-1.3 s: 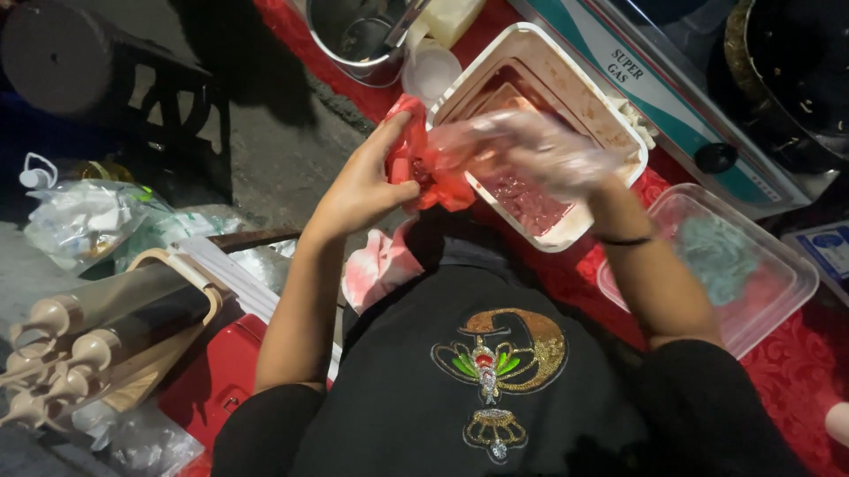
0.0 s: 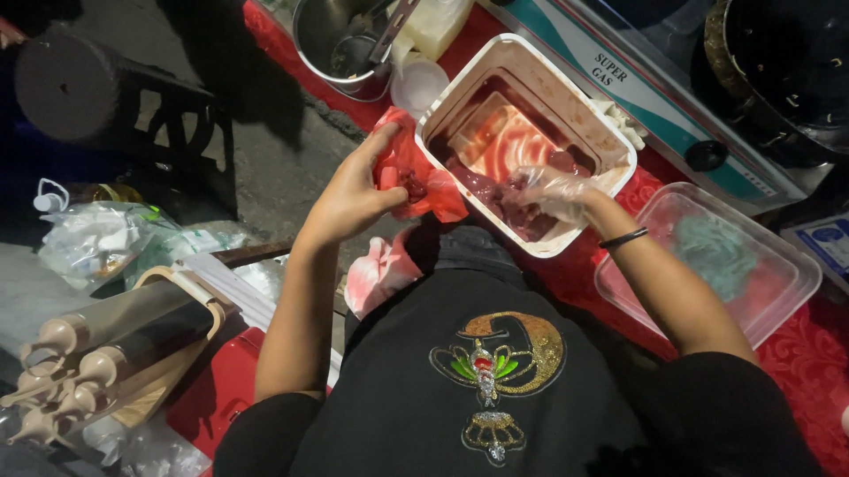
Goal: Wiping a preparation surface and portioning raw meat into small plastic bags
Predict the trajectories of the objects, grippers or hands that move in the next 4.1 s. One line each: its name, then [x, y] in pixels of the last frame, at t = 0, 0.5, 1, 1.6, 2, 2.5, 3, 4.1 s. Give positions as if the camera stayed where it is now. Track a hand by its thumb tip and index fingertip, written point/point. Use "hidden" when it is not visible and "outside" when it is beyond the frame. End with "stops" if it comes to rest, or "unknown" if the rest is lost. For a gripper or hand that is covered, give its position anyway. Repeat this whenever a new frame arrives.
small red plastic bag: [417, 178] [412, 178] [409, 180] [412, 179] [413, 181] [416, 182] [389, 162] [403, 168]
left hand: [398, 197]/[398, 124] [399, 198]/[397, 127] [397, 202]/[396, 130] [395, 199]/[397, 128] [396, 202]/[398, 130] [402, 202]/[400, 128] [394, 198]/[388, 118] [386, 188]/[379, 115]
right hand: [521, 203]/[514, 187] [489, 213]/[483, 166] [493, 211]/[479, 191] [535, 178]/[536, 162] [535, 153]/[526, 143] [457, 180]/[440, 158] [416, 171]/[410, 164] [510, 211]/[511, 194]

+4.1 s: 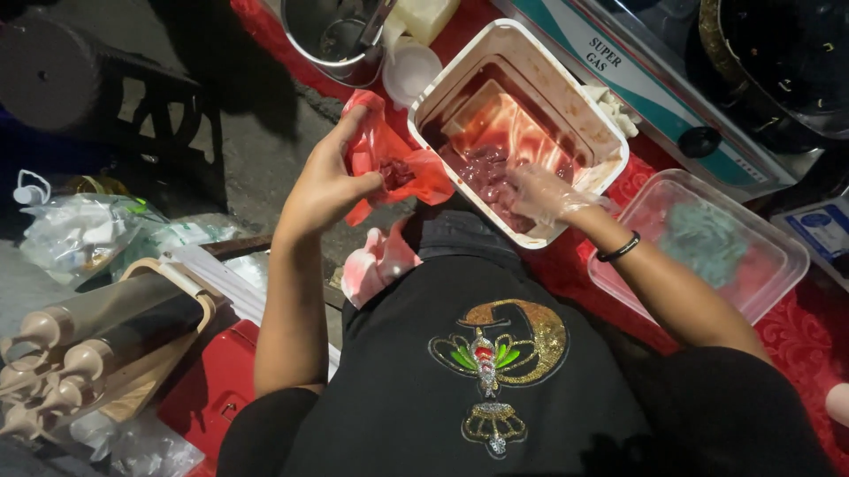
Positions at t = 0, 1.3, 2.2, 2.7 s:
raw dark red meat pieces: [499, 182] [501, 183] [519, 197] [510, 198]
right hand: [502, 205]/[503, 188] [511, 204]/[506, 216] [499, 223]/[497, 216] [482, 198]/[471, 179]

